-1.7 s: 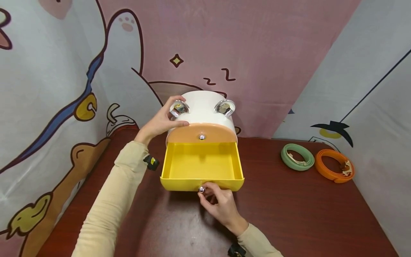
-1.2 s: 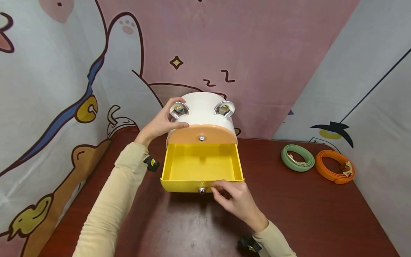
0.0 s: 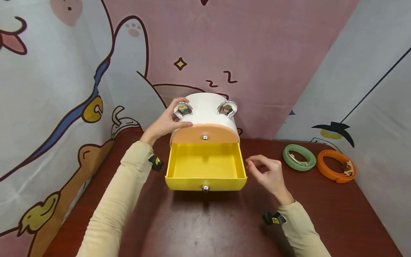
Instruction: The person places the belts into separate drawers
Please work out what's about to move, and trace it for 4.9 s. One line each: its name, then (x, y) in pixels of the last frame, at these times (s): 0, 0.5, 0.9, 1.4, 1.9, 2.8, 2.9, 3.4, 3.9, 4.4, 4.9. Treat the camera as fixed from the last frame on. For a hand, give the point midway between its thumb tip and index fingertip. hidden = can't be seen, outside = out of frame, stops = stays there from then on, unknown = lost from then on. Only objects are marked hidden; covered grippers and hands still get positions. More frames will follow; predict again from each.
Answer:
coiled green belt: (299, 158) (299, 158) (299, 158) (299, 158) (299, 158) (300, 156) (298, 156) (282, 160) (273, 162) (270, 166) (270, 170)
right hand: (253, 163) (261, 159) (270, 156) (285, 155) (302, 161) (316, 161) (313, 160) (297, 163) (287, 160) (284, 158) (281, 160)

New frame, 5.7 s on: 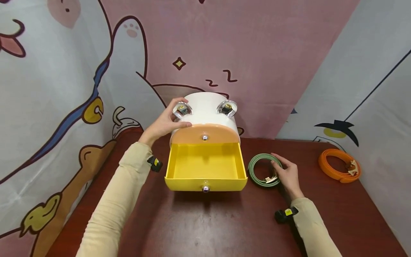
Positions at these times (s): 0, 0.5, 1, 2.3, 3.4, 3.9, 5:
coiled green belt: (265, 170) (264, 169) (268, 161) (263, 151) (233, 154) (220, 158) (211, 162)
right hand: (277, 158) (277, 156) (283, 148) (277, 135) (244, 138) (231, 142) (222, 149)

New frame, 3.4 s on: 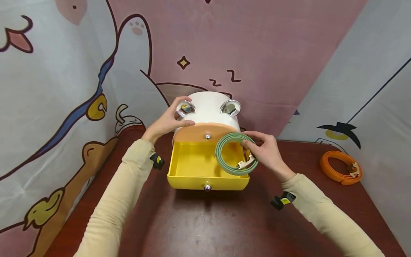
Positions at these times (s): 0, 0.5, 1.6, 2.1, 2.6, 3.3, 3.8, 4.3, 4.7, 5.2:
coiled green belt: (236, 153) (222, 157) (214, 162) stops
right hand: (247, 138) (234, 142) (225, 149) (219, 149) (219, 150) (221, 149) (223, 154) (222, 165) (218, 174) (215, 188)

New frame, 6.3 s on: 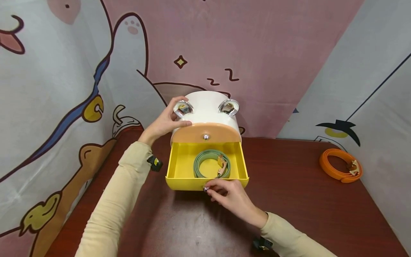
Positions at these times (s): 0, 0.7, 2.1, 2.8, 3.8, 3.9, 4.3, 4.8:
yellow drawer: (207, 167) (206, 166) (206, 158) (206, 155) (206, 151) stops
right hand: (210, 191) (208, 188) (210, 171) (210, 163) (209, 156) stops

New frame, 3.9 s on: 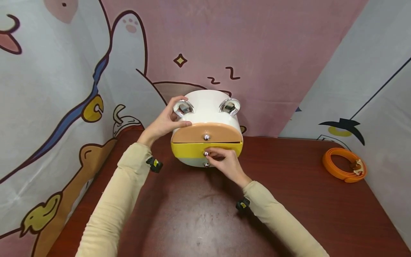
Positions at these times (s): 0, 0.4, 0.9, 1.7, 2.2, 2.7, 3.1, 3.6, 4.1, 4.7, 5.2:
right hand: (210, 155) (211, 154) (211, 154) (214, 159) (216, 165) (215, 166) (212, 168) stops

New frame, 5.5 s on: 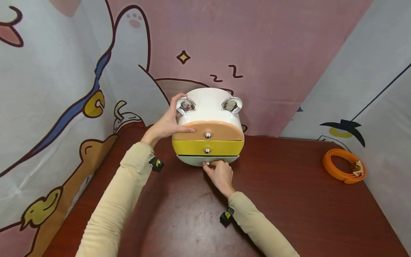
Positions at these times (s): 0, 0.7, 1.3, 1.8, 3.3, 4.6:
pale green drawer: (208, 161) (208, 163) (208, 164) (208, 166) (207, 169) (207, 172)
right hand: (211, 169) (210, 174) (210, 176) (209, 179) (212, 186) (208, 190)

